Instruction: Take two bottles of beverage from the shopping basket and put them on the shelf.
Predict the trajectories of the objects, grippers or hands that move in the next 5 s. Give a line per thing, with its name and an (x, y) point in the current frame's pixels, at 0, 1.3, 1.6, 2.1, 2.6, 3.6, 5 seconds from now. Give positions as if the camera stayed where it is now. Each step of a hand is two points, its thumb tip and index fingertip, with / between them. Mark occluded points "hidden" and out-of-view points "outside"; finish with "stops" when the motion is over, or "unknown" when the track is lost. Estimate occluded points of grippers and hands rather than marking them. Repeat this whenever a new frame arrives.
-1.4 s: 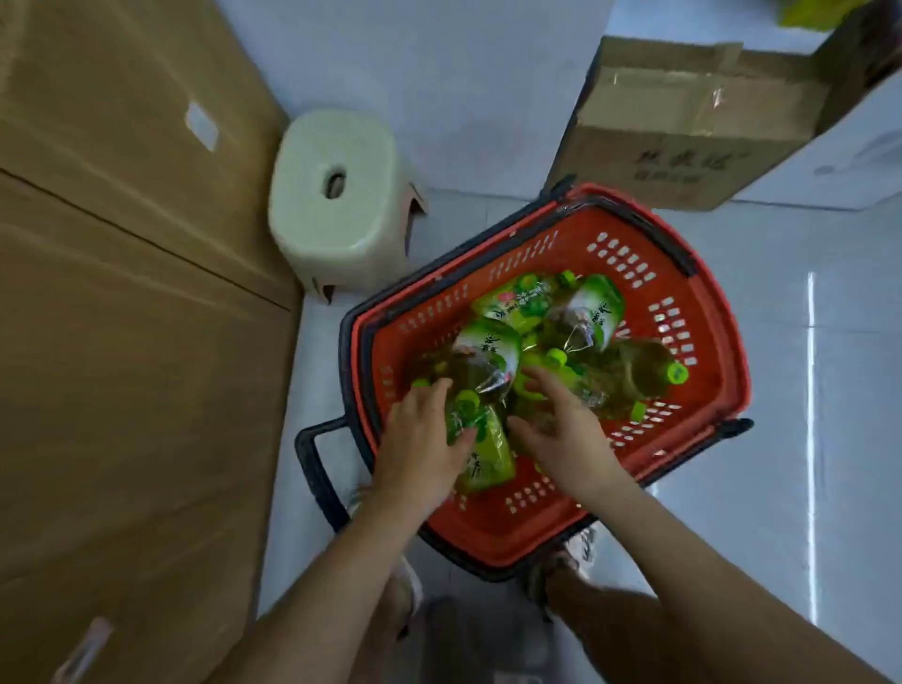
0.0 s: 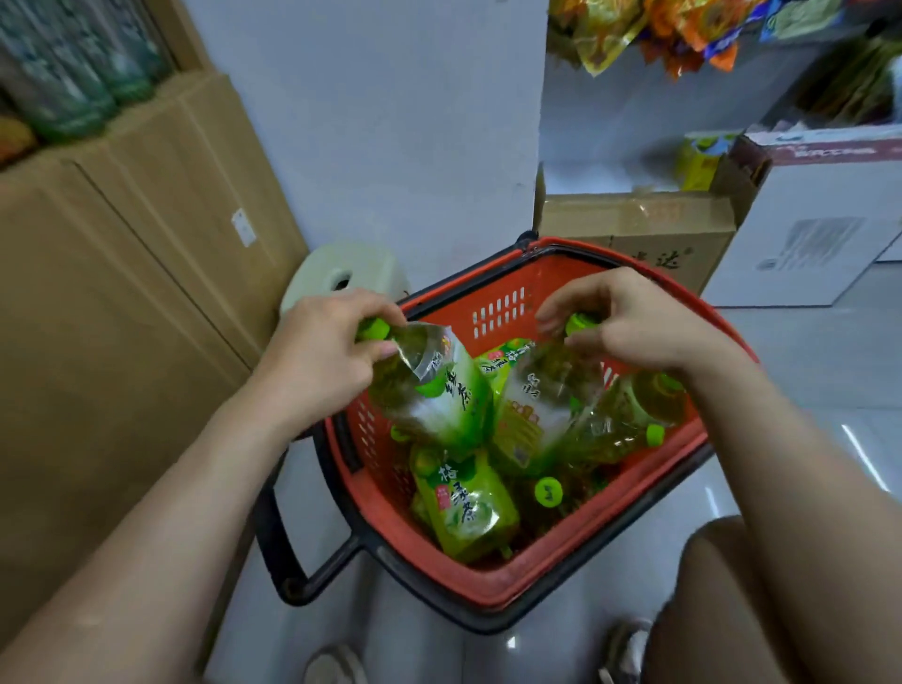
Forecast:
green tea bottle with green and white label: (430, 388) (359, 394) outside hidden hidden hidden hidden
green tea bottle with green and white label: (543, 402) (469, 345) (182, 363) hidden hidden hidden hidden
plum green tea bottle with lime label: (465, 501) (465, 501) (465, 501) hidden hidden (468, 500) (100, 373)
plum green tea bottle with lime label: hidden hidden hidden hidden hidden (537, 491) (369, 254)
left hand: (391, 346)/(403, 326) (383, 399)/(299, 300) outside unknown
right hand: (570, 341)/(538, 323) (426, 340)/(453, 269) outside/(100, 140) unknown

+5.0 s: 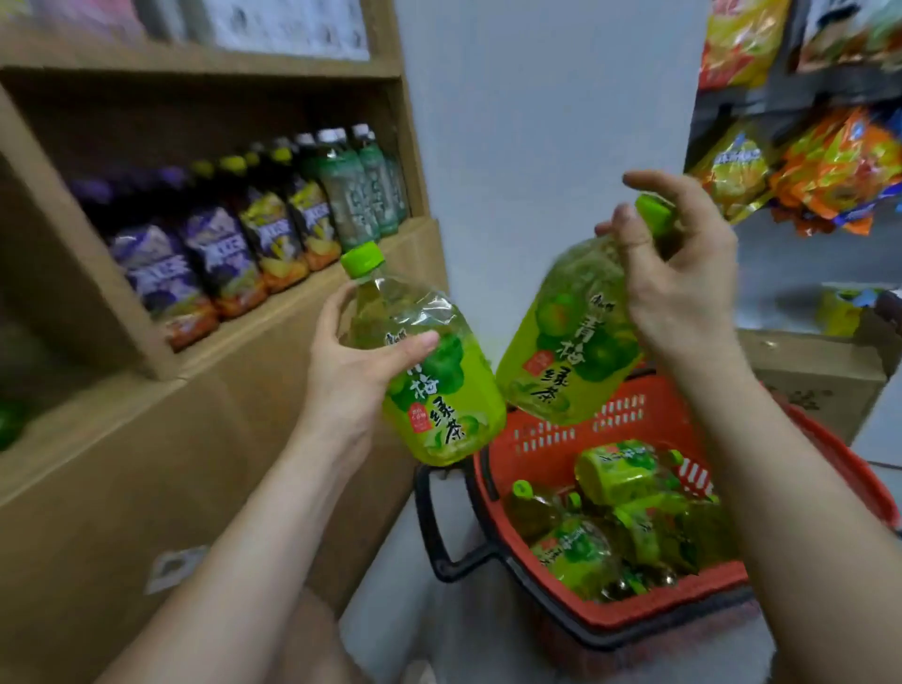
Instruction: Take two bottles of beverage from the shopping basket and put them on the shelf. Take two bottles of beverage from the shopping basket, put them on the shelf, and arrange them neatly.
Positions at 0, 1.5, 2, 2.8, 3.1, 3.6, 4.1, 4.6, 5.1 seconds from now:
plum green tea bottle with lime label: (423, 367) outside hidden hidden hidden hidden hidden outside outside
plum green tea bottle with lime label: (585, 324) outside stops
plum green tea bottle with lime label: hidden hidden hidden (699, 486) (686, 464) (613, 435) (434, 397) outside hidden
grape green tea bottle with pale label: (764, 505) (764, 505) (764, 505) (764, 505) (764, 505) (740, 497) (544, 361) outside outside
left hand: (447, 344)/(378, 282) outside (459, 400)/(477, 398) (722, 524)/(697, 428) (704, 490)/(670, 442) (640, 414)/(606, 415) (435, 379)/(437, 372) outside unknown
right hand: (625, 202)/(627, 176) outside (581, 392)/(580, 395) (704, 443)/(695, 444) (711, 381)/(709, 387) (746, 452)/(744, 447) (529, 250)/(511, 229) outside unknown

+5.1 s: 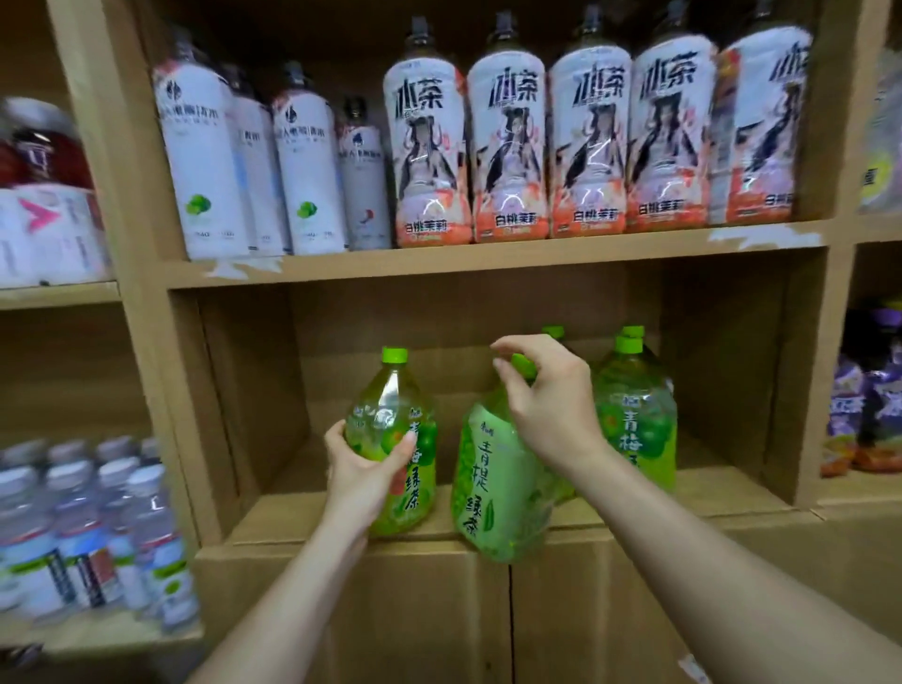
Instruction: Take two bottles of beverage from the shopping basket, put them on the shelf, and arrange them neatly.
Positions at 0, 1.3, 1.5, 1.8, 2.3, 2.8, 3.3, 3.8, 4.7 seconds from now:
green tea bottle with green and white label: (575, 366) (575, 366) (575, 366) (575, 366) (575, 366) (575, 366) (545, 392) (559, 420) (480, 446)
green tea bottle with green and white label: (645, 367) (645, 367) (645, 367) (645, 367) (645, 367) (645, 367) (645, 367) (645, 367) (552, 427)
plum green tea bottle with lime label: (560, 423) (560, 423) (560, 423) (560, 423) (560, 423) (530, 420) (471, 409) (445, 390) (445, 390)
plum green tea bottle with lime label: (633, 416) (633, 416) (623, 424) (654, 428) (689, 424) (697, 429) stops
plum green tea bottle with lime label: (392, 448) (375, 427) stops
grape green tea bottle with pale label: (503, 472) (473, 436) (466, 435) (462, 429) (457, 407) (436, 359) stops
left hand: (416, 434)/(356, 417) (507, 464)/(475, 373) (502, 471)/(482, 392) (499, 467)/(477, 394) (487, 442)/(471, 367) (541, 440)/(493, 358) (482, 429)/(433, 356) (583, 448)/(517, 370) (493, 478)/(444, 392)
right hand: (500, 361)/(493, 345) (612, 400)/(696, 359) (581, 425)/(663, 372) (614, 432)/(691, 372) (649, 425)/(730, 369) (547, 411)/(539, 378) (518, 393)/(561, 321) (541, 355)/(574, 329) (529, 357)/(519, 338)

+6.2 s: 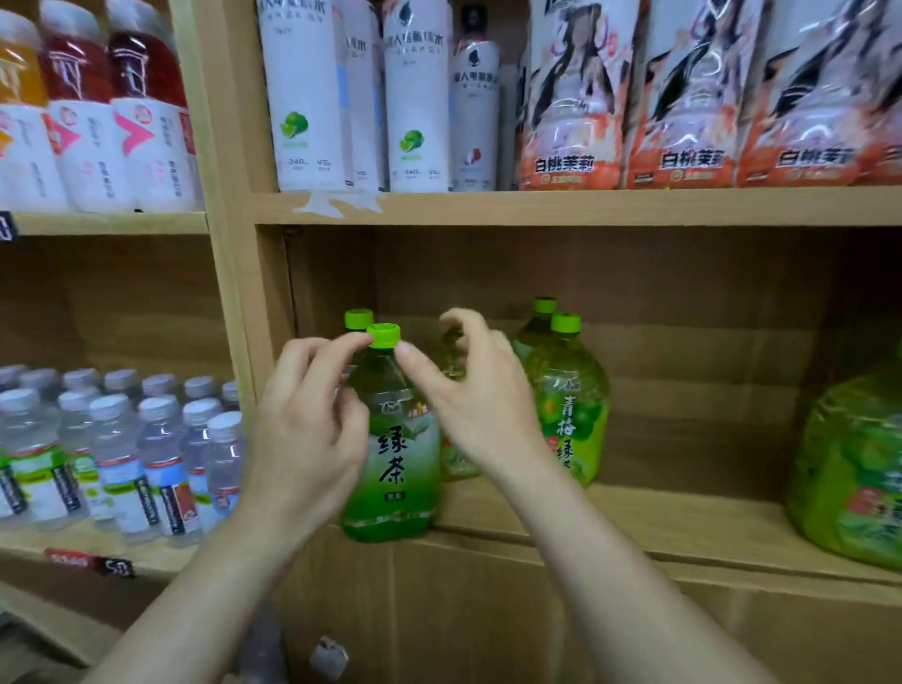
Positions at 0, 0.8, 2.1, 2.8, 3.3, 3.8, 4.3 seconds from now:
green tea bottle with green and white label: (355, 369) (355, 369) (355, 369) (355, 369) (417, 348) (435, 371) (410, 332)
green tea bottle with green and white label: (389, 444) (379, 421) (391, 439) (384, 409) (382, 402) (377, 386) (391, 376)
plum green tea bottle with lime label: (567, 405) (633, 405) (666, 394) stops
plum green tea bottle with lime label: (457, 416) (470, 409) (597, 427) stops
left hand: (348, 388)/(362, 332) (516, 354)/(484, 282) (412, 471)/(351, 383) (391, 434)/(381, 353) (413, 438)/(387, 351) (366, 425)/(376, 352) (373, 424)/(383, 350)
right hand: (397, 349)/(440, 316) (593, 392)/(669, 341) (389, 423)/(417, 365) (434, 358)/(433, 356) (393, 337)/(421, 320) (429, 340)/(462, 319) (427, 325)/(433, 332)

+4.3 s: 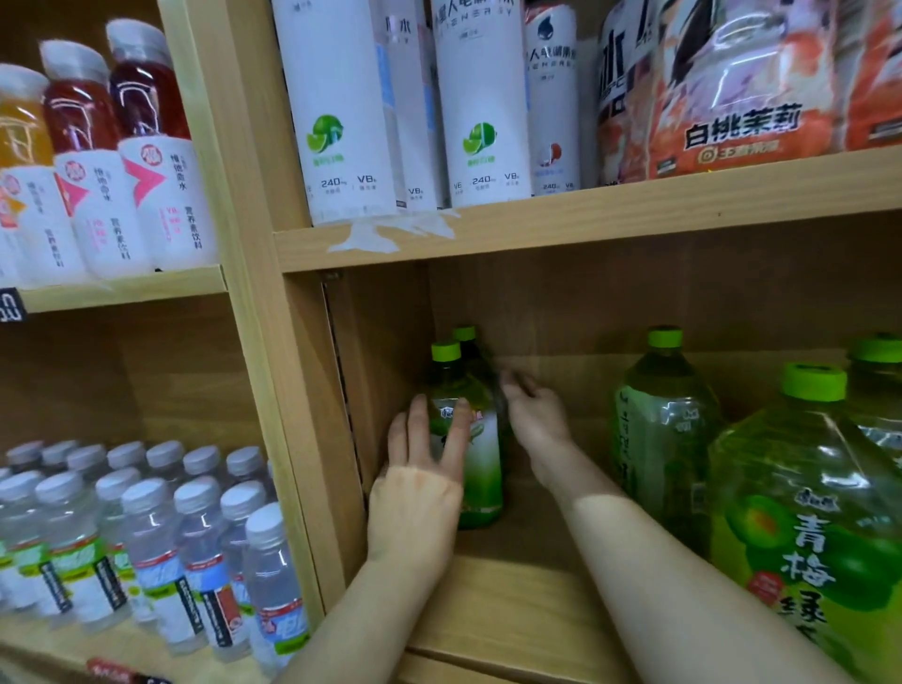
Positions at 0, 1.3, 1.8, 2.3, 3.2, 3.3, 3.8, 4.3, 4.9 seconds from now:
green tea bottle with green and white label: (462, 440) (436, 439) stops
plum green tea bottle with lime label: (877, 402) (877, 402) (877, 402) (877, 465) (816, 403) (816, 405) (806, 404) (842, 407) (842, 407)
plum green tea bottle with lime label: (806, 536) (789, 523) (723, 480) (739, 467) (707, 419) (707, 419) (707, 419) (685, 403) (678, 414)
grape green tea bottle with pale label: (665, 430) (662, 423) (611, 439) (614, 424) (607, 431) (604, 430) (599, 408) (591, 412) (591, 412)
left hand: (446, 507)/(452, 411) (712, 468)/(626, 382) (632, 476)/(574, 364) (755, 522)/(721, 397) (632, 466)/(538, 377) (642, 467)/(545, 382) (642, 441)/(553, 374) (725, 528)/(745, 438) outside
right hand: (503, 372)/(508, 378) (720, 541)/(861, 408) (700, 486)/(786, 371) (844, 456)/(887, 375) (727, 449)/(847, 371) (711, 453)/(836, 371) (728, 445)/(826, 372) outside outside

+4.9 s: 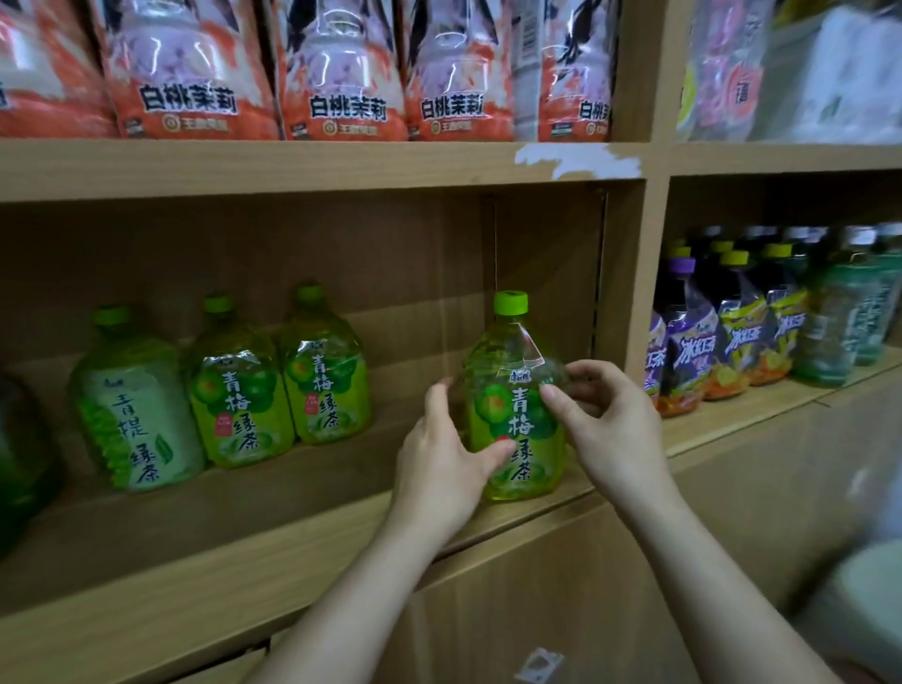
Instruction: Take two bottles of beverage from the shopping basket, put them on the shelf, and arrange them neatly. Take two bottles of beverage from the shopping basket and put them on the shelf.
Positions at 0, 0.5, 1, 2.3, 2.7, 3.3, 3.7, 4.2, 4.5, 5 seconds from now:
plum green tea bottle with lime label: (516, 406) (479, 363) (466, 354) (319, 401) (319, 401) hidden hidden hidden hidden hidden
left hand: (517, 440)/(452, 372) (487, 390)/(438, 357) (426, 408)/(428, 364) (316, 448)/(336, 429) (694, 660)/(743, 666) outside outside outside outside outside
right hand: (539, 388)/(559, 371) (497, 404)/(506, 359) (445, 380)/(493, 348) (430, 465)/(420, 436) outside unknown

